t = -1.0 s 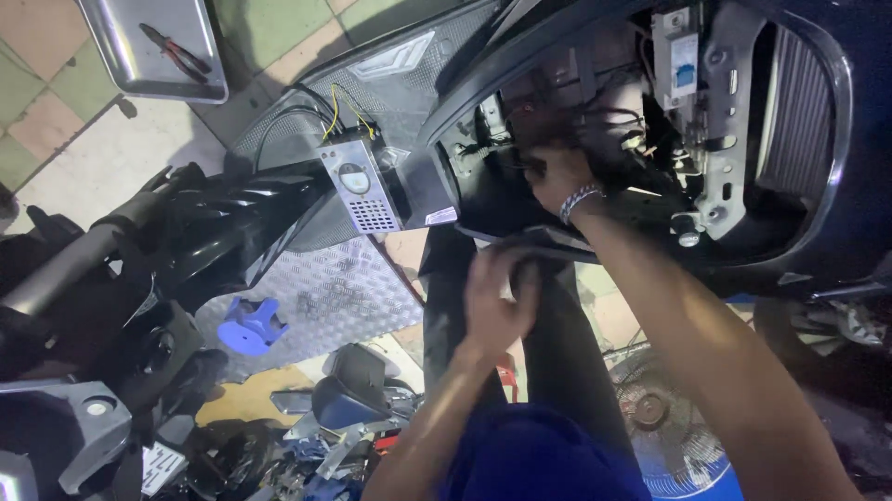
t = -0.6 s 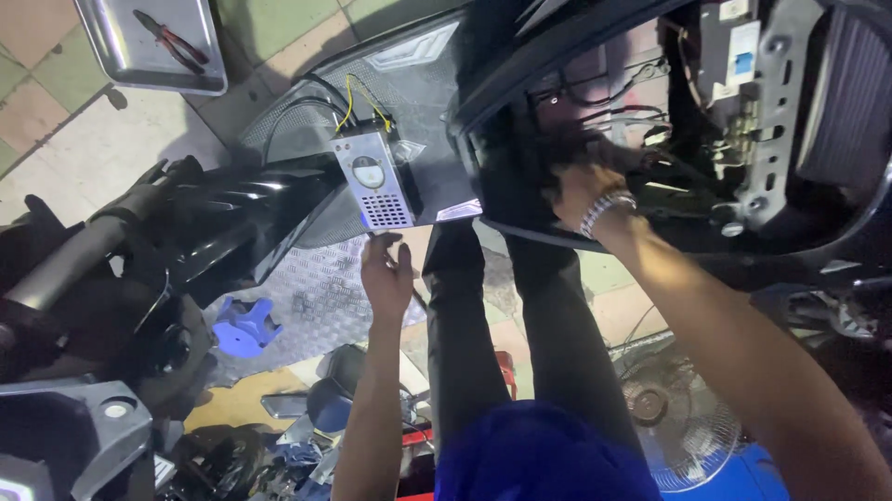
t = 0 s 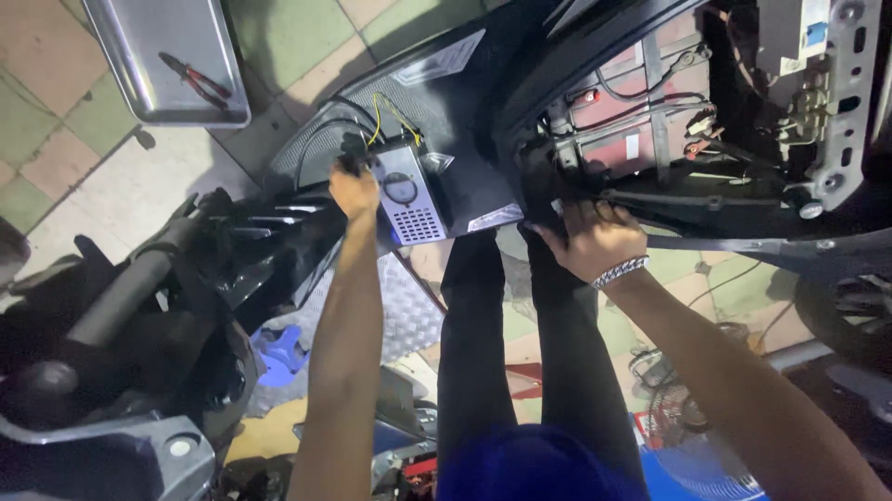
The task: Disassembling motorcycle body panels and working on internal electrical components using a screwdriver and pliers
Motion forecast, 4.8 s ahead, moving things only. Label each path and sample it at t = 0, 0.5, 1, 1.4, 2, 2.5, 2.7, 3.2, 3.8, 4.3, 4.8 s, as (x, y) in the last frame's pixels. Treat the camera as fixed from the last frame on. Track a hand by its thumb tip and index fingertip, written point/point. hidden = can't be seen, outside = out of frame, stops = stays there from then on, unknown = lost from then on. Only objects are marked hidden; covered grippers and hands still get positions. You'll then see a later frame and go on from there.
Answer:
blue-handled screwdriver: hidden hidden hidden hidden (476, 257) (475, 252) (474, 255) (476, 255) (456, 244) (463, 243) (470, 243)
left hand: (359, 165)/(350, 163) (363, 149)/(352, 156) (365, 147)/(349, 139) (373, 225)/(373, 223) (483, 189)/(487, 199) (480, 187)/(487, 200) (481, 189)/(481, 200) (483, 188)/(486, 197) (450, 212)/(445, 212) (454, 237)/(451, 239) (472, 244)/(495, 260)
right hand: (536, 229)/(570, 212) (529, 226)/(559, 204) (524, 222)/(554, 200) (532, 225)/(560, 204) (475, 277)/(471, 279) (474, 273)/(468, 272) (475, 275)/(469, 275) (476, 275)/(470, 273) (434, 257)/(453, 260) (469, 226)/(464, 236) (470, 236)/(471, 251)

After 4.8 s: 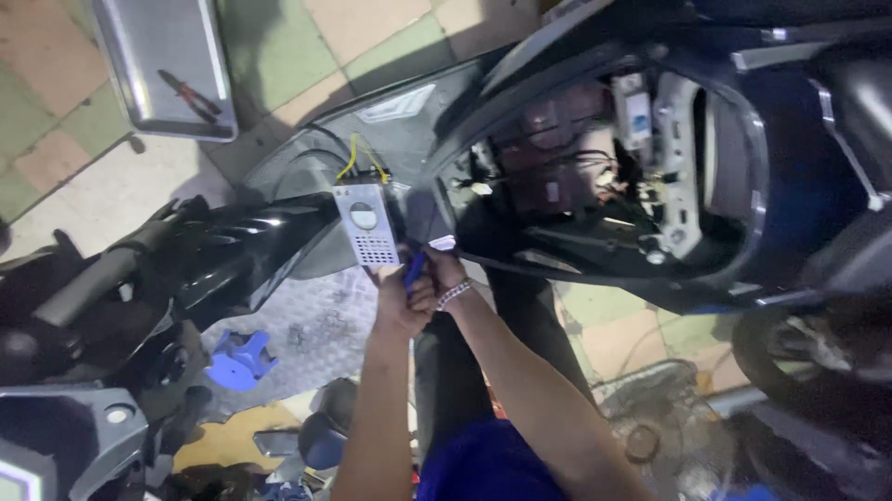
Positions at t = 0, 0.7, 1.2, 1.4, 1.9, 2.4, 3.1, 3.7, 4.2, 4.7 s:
blue-handled screwdriver: (418, 256) (400, 257) (393, 248) (391, 251) (388, 249) (397, 248) (393, 245) (399, 248) (413, 268) (437, 310)
left hand: (416, 256)/(434, 271) (370, 259)/(379, 279) (380, 271)/(370, 269) (367, 271)/(379, 284) (374, 262)/(366, 266) (391, 275)/(374, 267) (383, 256)/(359, 265) (367, 240)/(366, 253) (432, 193)/(427, 194) (451, 204)/(440, 190)
right hand: (421, 250)/(422, 264) (407, 230)/(408, 231) (409, 224)/(405, 226) (406, 230)/(406, 228) (405, 221)/(401, 226) (409, 213)/(406, 227) (406, 222)/(405, 225) (410, 225)/(411, 233) (415, 235)/(420, 245) (426, 277)/(429, 273)

